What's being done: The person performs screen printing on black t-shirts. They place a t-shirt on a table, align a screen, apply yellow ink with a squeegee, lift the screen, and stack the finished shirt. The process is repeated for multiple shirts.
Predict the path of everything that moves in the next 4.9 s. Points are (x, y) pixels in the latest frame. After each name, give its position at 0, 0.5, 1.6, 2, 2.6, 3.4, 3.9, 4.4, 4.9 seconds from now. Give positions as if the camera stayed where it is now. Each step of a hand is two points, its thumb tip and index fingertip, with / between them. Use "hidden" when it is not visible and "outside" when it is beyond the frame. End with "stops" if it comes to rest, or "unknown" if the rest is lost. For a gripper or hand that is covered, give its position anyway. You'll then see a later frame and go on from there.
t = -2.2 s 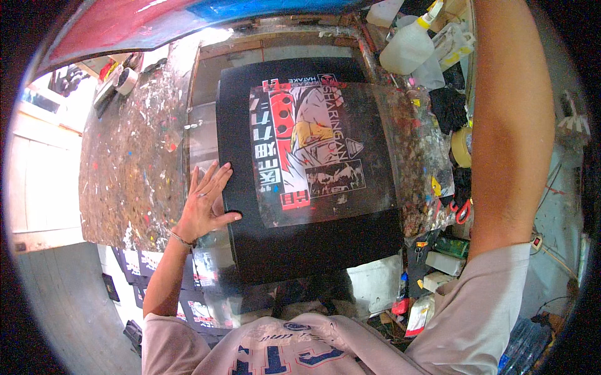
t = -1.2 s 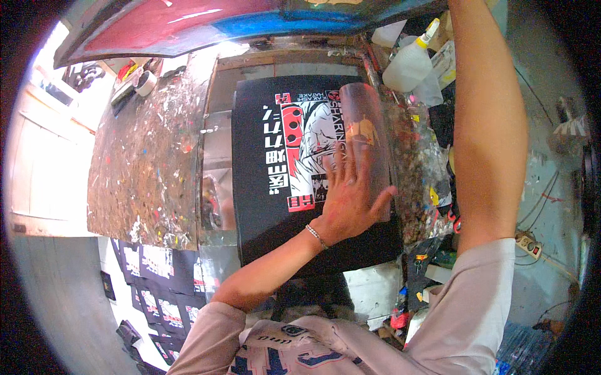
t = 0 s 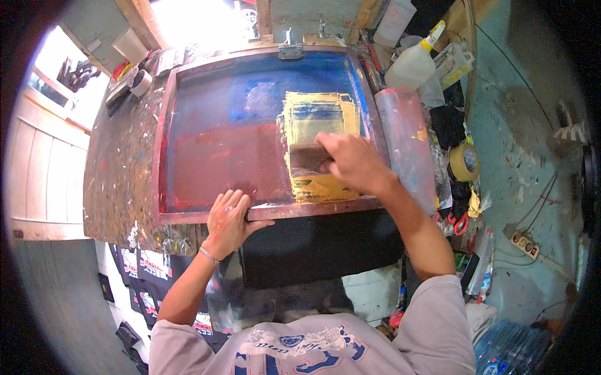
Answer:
wooden screen printing frame: (268, 133) (263, 136) (268, 136) (268, 133) (266, 134) (276, 42) (254, 13) outside outside
wooden squeegee: (317, 157) (321, 167) (320, 181) (316, 107) (323, 180) hidden hidden hidden outside
black printed t-shirt panel: (317, 248) (317, 248) (317, 248) (317, 248) (317, 248) (317, 248) (317, 248) (306, 178) (312, 174)
left hand: (270, 221)/(244, 209) (269, 224)/(243, 211) (270, 221)/(244, 210) (270, 221)/(244, 209) (269, 222)/(241, 212) (240, 99)/(207, 75) (307, 108)/(306, 90) (237, 91)/(234, 87) (253, 88)/(252, 79)
right hand: (325, 160)/(322, 140) (334, 170)/(331, 163) (336, 184)/(328, 176) (331, 107)/(322, 97) (337, 182)/(327, 172) outside/(407, 1) unknown

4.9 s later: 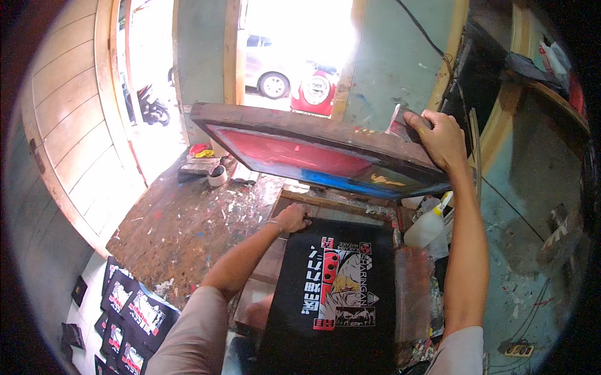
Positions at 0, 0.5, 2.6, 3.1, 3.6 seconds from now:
wooden screen printing frame: (324, 157) (327, 156) hidden (367, 147) (345, 161)
black printed t-shirt panel: (333, 300) (227, 297) (138, 342) (184, 345) (184, 345)
left hand: (306, 225)/(307, 217) (154, 229)/(153, 224) (125, 347)/(119, 348) (204, 361)/outside (276, 324)/(269, 305)

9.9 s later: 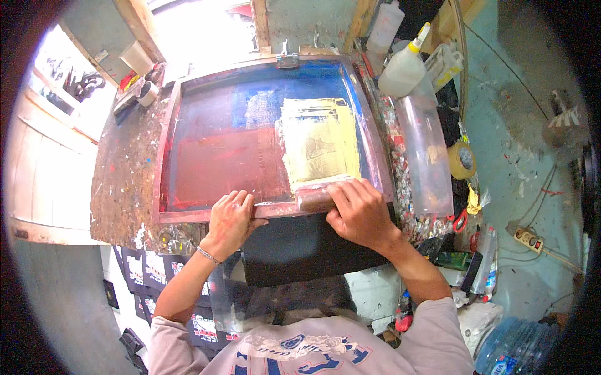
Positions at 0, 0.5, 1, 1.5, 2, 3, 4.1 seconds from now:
wooden squeegee: (325, 196) (317, 151) (312, 144) (307, 94) (315, 169) (308, 167) (308, 98)
right hand: (330, 202)/(338, 188) (326, 160)/(324, 140) (319, 145)/(317, 140) (316, 97)/(311, 82) (326, 171)/(319, 155) (320, 173)/(311, 156) (319, 101)/(307, 90)

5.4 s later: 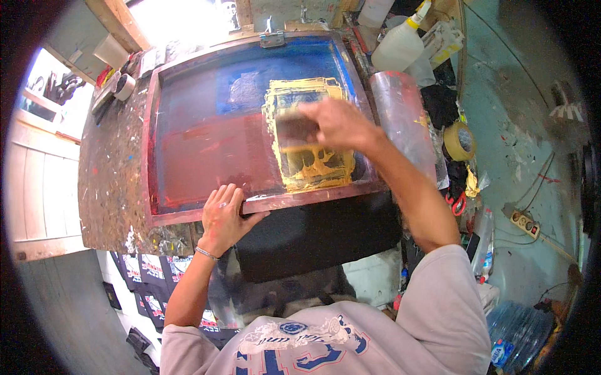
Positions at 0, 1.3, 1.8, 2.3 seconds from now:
wooden screen printing frame: (258, 127) hidden hidden outside
black printed t-shirt panel: (317, 239) (317, 239) (302, 172) (267, 172)
left hand: (264, 212)/(241, 201) (430, 198)/(417, 171) (239, 84)/(235, 72) (141, 127)/(141, 130)

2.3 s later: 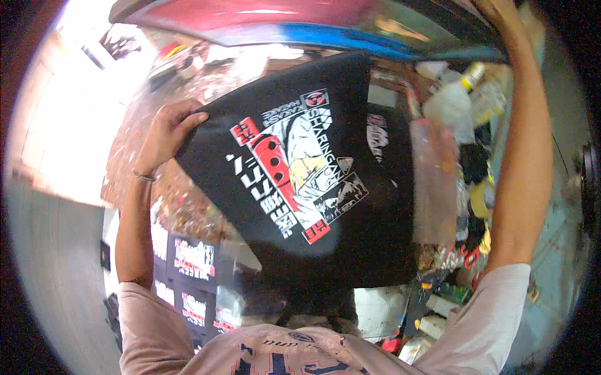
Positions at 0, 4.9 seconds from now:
black printed t-shirt panel: (390, 145) (340, 196)
left hand: (205, 116)/(204, 118) (274, 232)/(271, 182)

